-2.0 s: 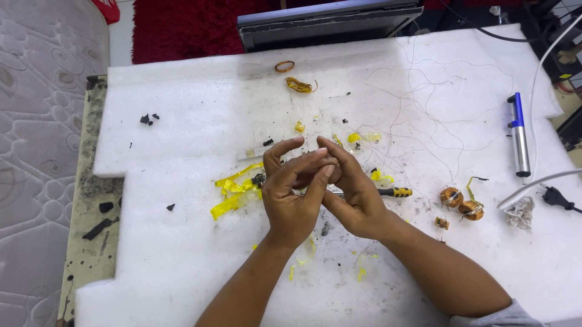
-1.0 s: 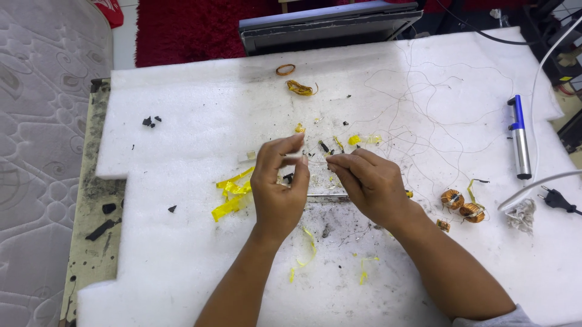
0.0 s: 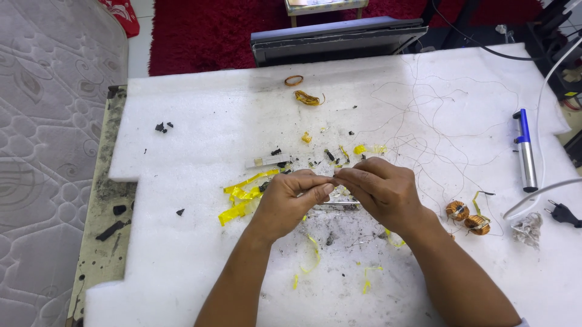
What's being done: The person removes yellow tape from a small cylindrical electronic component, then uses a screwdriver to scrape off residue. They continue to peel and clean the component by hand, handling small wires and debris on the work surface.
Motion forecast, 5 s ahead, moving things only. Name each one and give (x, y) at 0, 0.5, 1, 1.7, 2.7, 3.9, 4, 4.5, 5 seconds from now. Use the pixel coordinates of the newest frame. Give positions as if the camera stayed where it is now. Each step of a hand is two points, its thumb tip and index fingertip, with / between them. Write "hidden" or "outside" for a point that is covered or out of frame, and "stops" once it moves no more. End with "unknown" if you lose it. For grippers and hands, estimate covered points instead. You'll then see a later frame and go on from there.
thin copper wire: (333, 178) (322, 164) (310, 173) (266, 142) (256, 136) (275, 144) (318, 181) (284, 173) (253, 136)
left hand: (332, 188)/(338, 181) (294, 173)/(309, 164) (303, 161)/(313, 148) (193, 144)/(197, 132) (246, 147)/(253, 119) (278, 151)/(289, 140) (320, 182)/(322, 195) (273, 171)/(295, 161) (239, 146)/(247, 119)
right hand: (343, 176)/(336, 172) (341, 172)/(333, 164) (325, 201)/(318, 193) (351, 162)/(342, 155) (313, 196)/(305, 191) (326, 193)/(313, 187) (337, 179)/(325, 176) (367, 141)/(356, 136) (322, 194)/(312, 186)

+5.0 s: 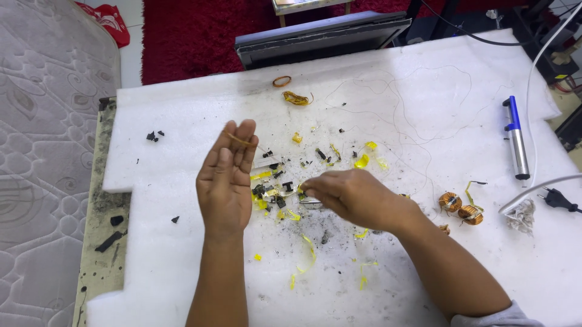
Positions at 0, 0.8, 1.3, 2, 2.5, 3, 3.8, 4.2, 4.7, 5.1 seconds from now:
thin copper wire: (240, 140) (274, 148) (270, 161) (270, 154) (295, 183) (312, 197) (271, 145) (269, 168) (308, 196) (228, 145)
left hand: (226, 152)/(232, 124) (272, 161)/(286, 139) (261, 163)/(274, 144) (259, 170)/(275, 138) (276, 180)/(305, 175) (300, 178)/(328, 199) (282, 164)/(284, 142) (247, 175)/(274, 158) (309, 188)/(323, 202) (201, 154)/(216, 128)
right hand: (313, 193)/(303, 186) (321, 190)/(311, 187) (317, 180)/(309, 175) (315, 191)/(307, 188) (328, 175)/(320, 171) (325, 176)/(324, 172) (327, 185)/(320, 180) (327, 177)/(322, 174) (336, 171)/(332, 168) (332, 184)/(321, 178)

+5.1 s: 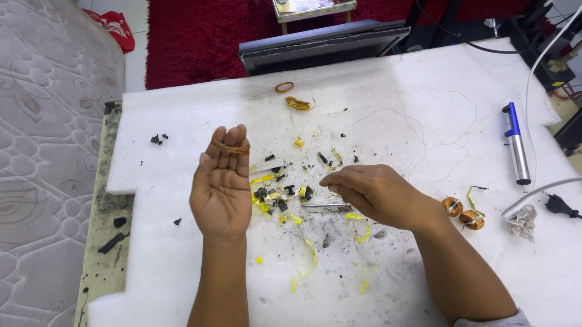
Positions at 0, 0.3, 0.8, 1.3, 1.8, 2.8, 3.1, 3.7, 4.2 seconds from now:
thin copper wire: (232, 148) (292, 169) (261, 154) (310, 192) (324, 201) (269, 157) (315, 198) (264, 150) (283, 183)
left hand: (205, 156)/(220, 131) (299, 168)/(307, 169) (230, 165)/(256, 136) (300, 192)/(326, 193) (323, 198)/(333, 204) (231, 162)/(270, 141) (317, 197)/(321, 206) (241, 158)/(262, 135) (296, 182)/(296, 194)
right hand: (333, 187)/(323, 181) (339, 188)/(329, 183) (315, 200)/(308, 194) (331, 176)/(325, 171) (334, 176)/(329, 172) (313, 214)/(306, 209) (336, 184)/(327, 180) (322, 200)/(316, 195) (346, 161)/(344, 154)

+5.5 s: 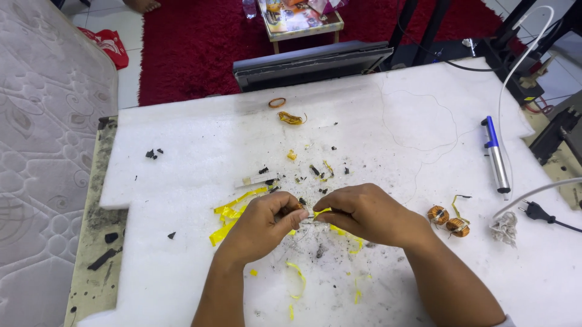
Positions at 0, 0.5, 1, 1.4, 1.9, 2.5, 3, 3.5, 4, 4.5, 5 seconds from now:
thin copper wire: (299, 205) (302, 211) (269, 180) (300, 209) (267, 185) (272, 184) (278, 187) (282, 189) (296, 200) (324, 225) (262, 180)
left hand: (302, 213)/(301, 220) (310, 221)/(313, 230) (264, 174)/(273, 180) (311, 213)/(308, 217) (272, 179)/(279, 184) (281, 182)/(283, 177) (284, 196)/(285, 188) (289, 198)/(293, 190) (297, 208)/(301, 203) (320, 233)/(326, 243) (271, 193)/(269, 172)
right hand: (321, 216)/(316, 210) (352, 206)/(341, 191) (386, 184)/(394, 110) (308, 221)/(291, 177) (332, 197)/(323, 173) (353, 176)/(350, 171) (386, 146)/(378, 134) (308, 205)/(299, 187) (326, 220)/(316, 212) (335, 204)/(331, 190) (305, 218)/(291, 191)

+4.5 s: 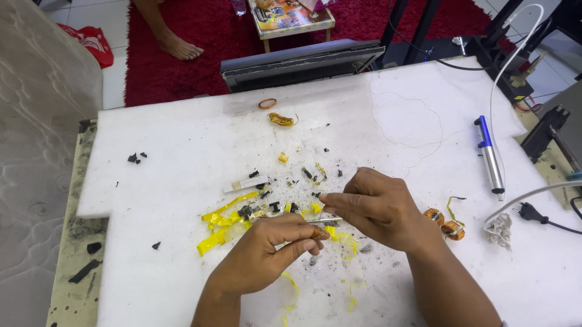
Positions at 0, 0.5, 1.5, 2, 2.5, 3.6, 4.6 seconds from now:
thin copper wire: (316, 233) (251, 186) (263, 184) (305, 208) (284, 194) (276, 192) (289, 218)
left hand: (313, 241)/(319, 252) (261, 201)/(258, 179) (258, 190)/(262, 170) (302, 216)/(318, 210) (278, 201)/(293, 195) (267, 197)/(282, 179) (275, 205)/(300, 224)
right hand: (328, 210)/(323, 196) (297, 223)/(282, 196) (298, 215)/(290, 211) (314, 196)/(305, 189) (310, 202)/(293, 184) (311, 205)/(300, 196) (318, 190)/(311, 185)

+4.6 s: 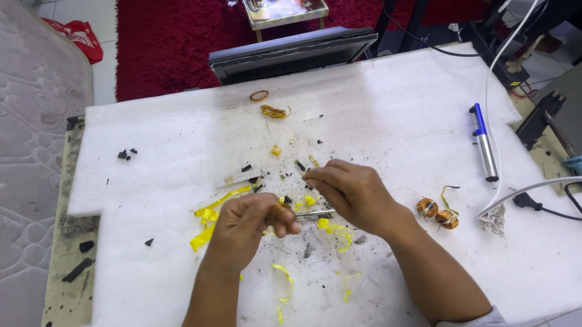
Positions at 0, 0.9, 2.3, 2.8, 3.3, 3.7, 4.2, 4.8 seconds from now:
thin copper wire: (281, 212) (293, 197) (295, 206) (298, 197) (300, 182) (292, 191) (296, 202) (304, 205)
left hand: (266, 199)/(292, 217) (281, 195)/(301, 193) (289, 207)/(307, 201) (289, 198)/(291, 185) (303, 197)/(299, 183) (290, 194)/(287, 175) (284, 191)/(288, 184) (289, 192)/(294, 182)
right hand: (310, 183)/(303, 178) (311, 206)/(305, 196) (303, 188)/(291, 187) (301, 187)/(294, 175) (302, 174)/(301, 166) (296, 185)/(290, 181) (321, 172)/(315, 169) (324, 146)/(318, 140)

